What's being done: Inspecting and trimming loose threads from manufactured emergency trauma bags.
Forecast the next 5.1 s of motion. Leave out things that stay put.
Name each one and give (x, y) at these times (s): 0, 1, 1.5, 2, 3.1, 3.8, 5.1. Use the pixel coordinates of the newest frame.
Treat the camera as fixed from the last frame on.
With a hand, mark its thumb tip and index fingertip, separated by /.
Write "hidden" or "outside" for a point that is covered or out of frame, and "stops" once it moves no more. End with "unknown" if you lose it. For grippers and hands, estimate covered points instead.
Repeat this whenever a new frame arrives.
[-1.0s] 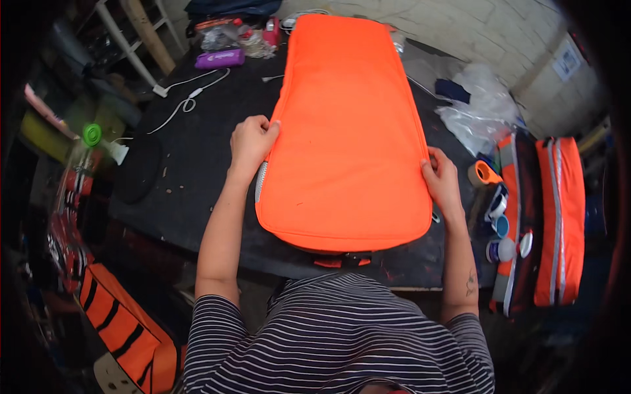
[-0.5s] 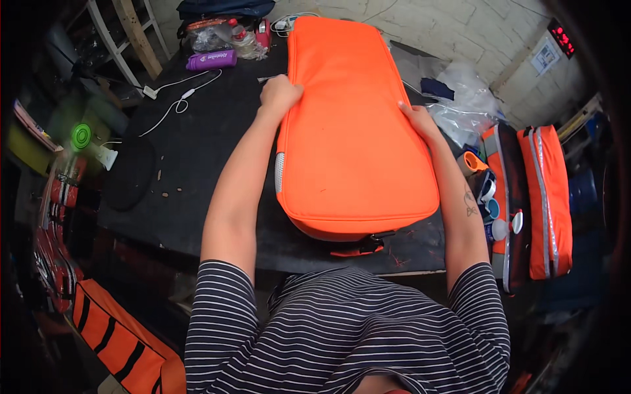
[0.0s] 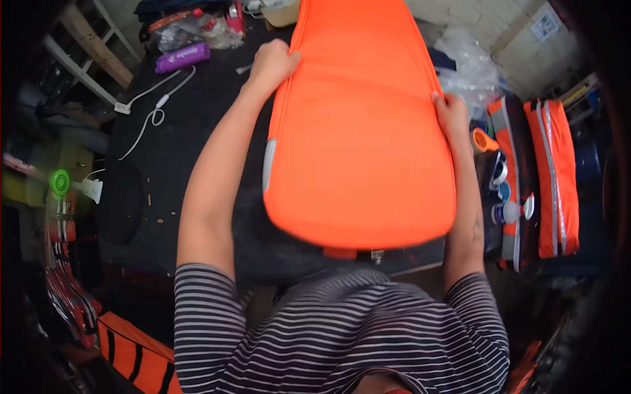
large orange trauma bag: (359, 128) (368, 155) (368, 155) (368, 155) (374, 151) (359, 127) (181, 137)
left hand: (297, 55)/(285, 59) (287, 181)/(272, 114) (255, 187)/(258, 160) (204, 208)/(214, 186) (294, 172)/(285, 130) (317, 193)/(313, 177) (167, 260)/(155, 254)
right hand: (432, 93)/(438, 101) (436, 211)/(446, 159) (508, 180)/(503, 165) (336, 189)/(323, 153) (450, 162)/(436, 147) (470, 148)/(461, 134) (191, 251)/(185, 246)

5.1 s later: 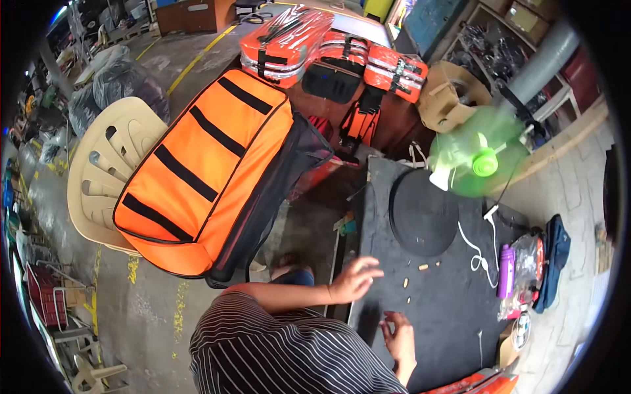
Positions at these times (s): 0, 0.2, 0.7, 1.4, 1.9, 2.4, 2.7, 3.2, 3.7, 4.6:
bunch of black and orange shoulder straps: (361, 120) (361, 120) (361, 120) (360, 112) (352, 103) (348, 108) (350, 103) (350, 74) (360, 90) (406, 84)
left hand: (369, 282)/(381, 275) (342, 180)/(346, 168) (361, 105)/(362, 104) (381, 104)/(379, 108) (365, 107)/(362, 117) (361, 110)/(354, 119) (372, 110)/(363, 119) (357, 92)/(347, 101) (344, 48)/(348, 48) (390, 77)/(392, 83)
right hand: (380, 325)/(384, 317) (365, 296)/(364, 287) (359, 206)/(359, 200) (374, 202)/(374, 201) (366, 173)/(366, 171) (372, 90)/(363, 95) (369, 89)/(367, 93) (372, 53)/(377, 58) (378, 87)/(380, 88) (444, 59)/(451, 58)

